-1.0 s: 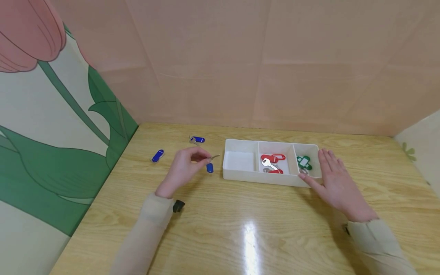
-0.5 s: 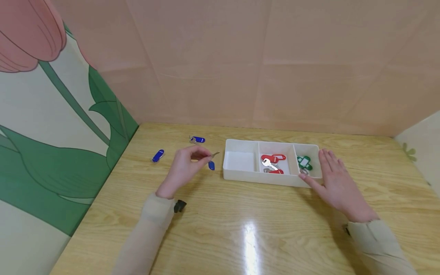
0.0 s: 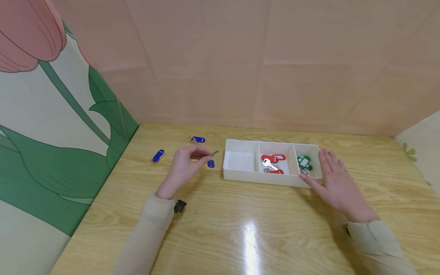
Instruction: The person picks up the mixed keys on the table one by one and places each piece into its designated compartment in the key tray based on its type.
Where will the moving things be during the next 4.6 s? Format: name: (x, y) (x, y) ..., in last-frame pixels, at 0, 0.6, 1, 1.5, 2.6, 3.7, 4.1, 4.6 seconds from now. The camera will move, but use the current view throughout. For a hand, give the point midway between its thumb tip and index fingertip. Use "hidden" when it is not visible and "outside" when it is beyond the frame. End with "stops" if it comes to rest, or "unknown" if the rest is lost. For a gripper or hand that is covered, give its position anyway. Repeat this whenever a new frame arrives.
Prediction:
key with blue tag: (212, 160) (212, 161) (213, 161) (213, 161) (217, 158) (230, 151) (233, 148) (237, 147)
left hand: (219, 156) (219, 156) (220, 156) (220, 157) (224, 154) (239, 146) (242, 142) (246, 141)

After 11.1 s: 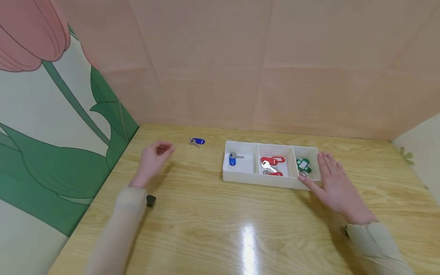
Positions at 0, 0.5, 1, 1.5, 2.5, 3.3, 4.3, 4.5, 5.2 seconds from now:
key with blue tag: (158, 157) (158, 157) (158, 157) (160, 155) (165, 155) (172, 150) (183, 146) (187, 146) (198, 145)
left hand: (180, 147) (173, 144) (168, 148) (167, 153) (172, 157) (177, 151) (188, 147) (192, 147) (204, 145)

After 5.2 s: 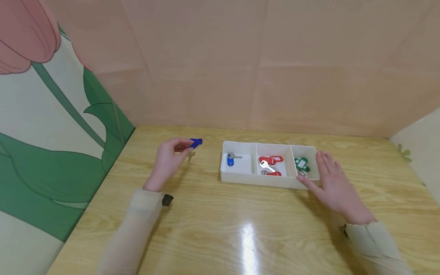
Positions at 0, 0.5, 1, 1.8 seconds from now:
key with blue tag: (195, 147) (203, 146) (209, 144) (222, 143)
left hand: (201, 146) (209, 145) (215, 144) (227, 142)

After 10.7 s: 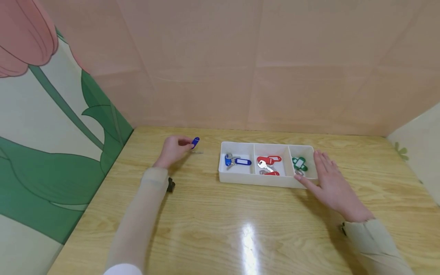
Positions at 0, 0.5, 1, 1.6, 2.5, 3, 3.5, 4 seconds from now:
key with blue tag: (195, 145) (195, 143) (196, 141) (199, 141) (204, 140) (209, 137) (218, 138) (226, 142)
left hand: (201, 144) (202, 140) (203, 138) (205, 138) (210, 137) (214, 134) (224, 135) (231, 140)

